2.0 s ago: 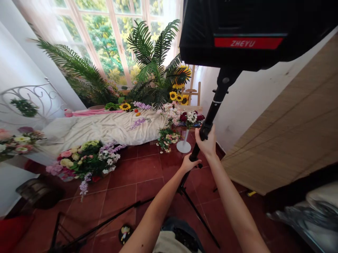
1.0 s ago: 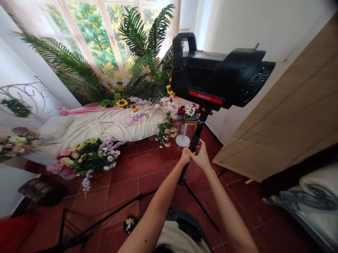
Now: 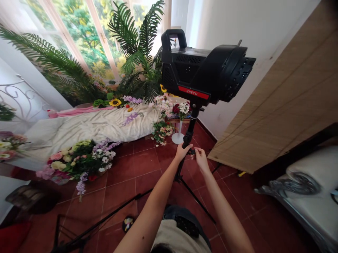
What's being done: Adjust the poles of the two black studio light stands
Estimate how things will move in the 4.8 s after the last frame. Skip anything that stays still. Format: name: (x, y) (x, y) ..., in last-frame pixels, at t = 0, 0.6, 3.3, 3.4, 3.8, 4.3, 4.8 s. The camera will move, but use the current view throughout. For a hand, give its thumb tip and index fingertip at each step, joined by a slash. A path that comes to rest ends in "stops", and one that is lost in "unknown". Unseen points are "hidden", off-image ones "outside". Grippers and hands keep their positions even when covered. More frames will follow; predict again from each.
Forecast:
black light stand with dome lamp: (77, 242) (77, 242) hidden outside outside outside outside
right hand: (196, 149)/(196, 149) (192, 155)/(195, 154) (16, 234)/(36, 234) outside/(21, 246) outside outside outside

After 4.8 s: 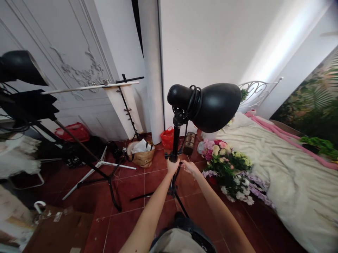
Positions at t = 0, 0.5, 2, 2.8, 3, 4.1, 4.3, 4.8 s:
black light stand with dome lamp: (176, 145) (176, 145) hidden (177, 142) (177, 137) stops
right hand: (182, 161)/(182, 165) (183, 165)/(182, 162) (190, 184)/(188, 177) (170, 158)/(171, 158) (171, 155)/(172, 154) (182, 161)/(180, 153) (183, 179)/(180, 169) (180, 168)/(180, 161)

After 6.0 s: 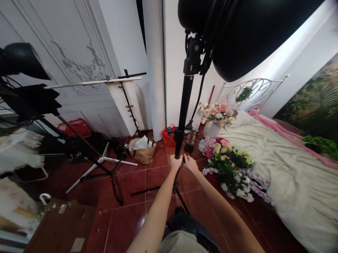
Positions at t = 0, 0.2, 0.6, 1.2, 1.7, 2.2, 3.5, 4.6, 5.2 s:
right hand: (185, 155)/(184, 161) (185, 158)/(184, 164) (183, 157)/(186, 164) (184, 160)/(184, 159) (185, 162)/(184, 158) (184, 158)/(184, 162) outside unknown

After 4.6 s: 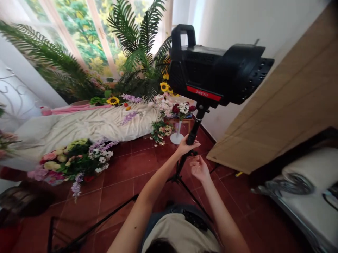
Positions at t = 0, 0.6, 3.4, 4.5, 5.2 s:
black light stand with ZHEYU studio light: (194, 131) (194, 131) (203, 112) (198, 121) (198, 121)
right hand: (198, 157)/(198, 158) (198, 152)/(199, 152) (195, 112)/(200, 109) (199, 152)/(196, 151) (200, 149)/(197, 160)

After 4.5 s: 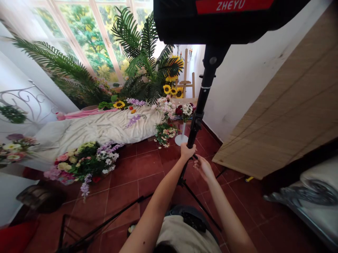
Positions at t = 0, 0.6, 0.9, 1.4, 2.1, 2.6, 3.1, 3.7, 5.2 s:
left hand: (194, 146)/(196, 149) (195, 146)/(196, 149) (195, 146)/(196, 150) (195, 146)/(196, 149) (197, 144)/(196, 146) (197, 144)/(197, 147) (198, 144)/(197, 147) (196, 145)/(196, 148) outside
right hand: (198, 156)/(196, 155) (199, 154)/(196, 165) (197, 155)/(200, 164) (198, 158)/(195, 164) (196, 157)/(196, 160) (196, 156)/(198, 161) (197, 156)/(197, 162) (199, 154)/(198, 166) unknown

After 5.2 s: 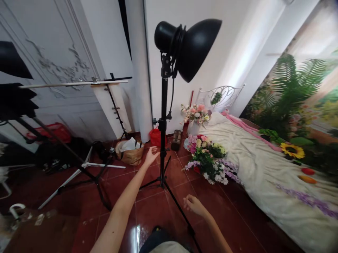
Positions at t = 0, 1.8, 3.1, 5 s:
left hand: (159, 153)/(157, 148) (166, 143)/(166, 146) stops

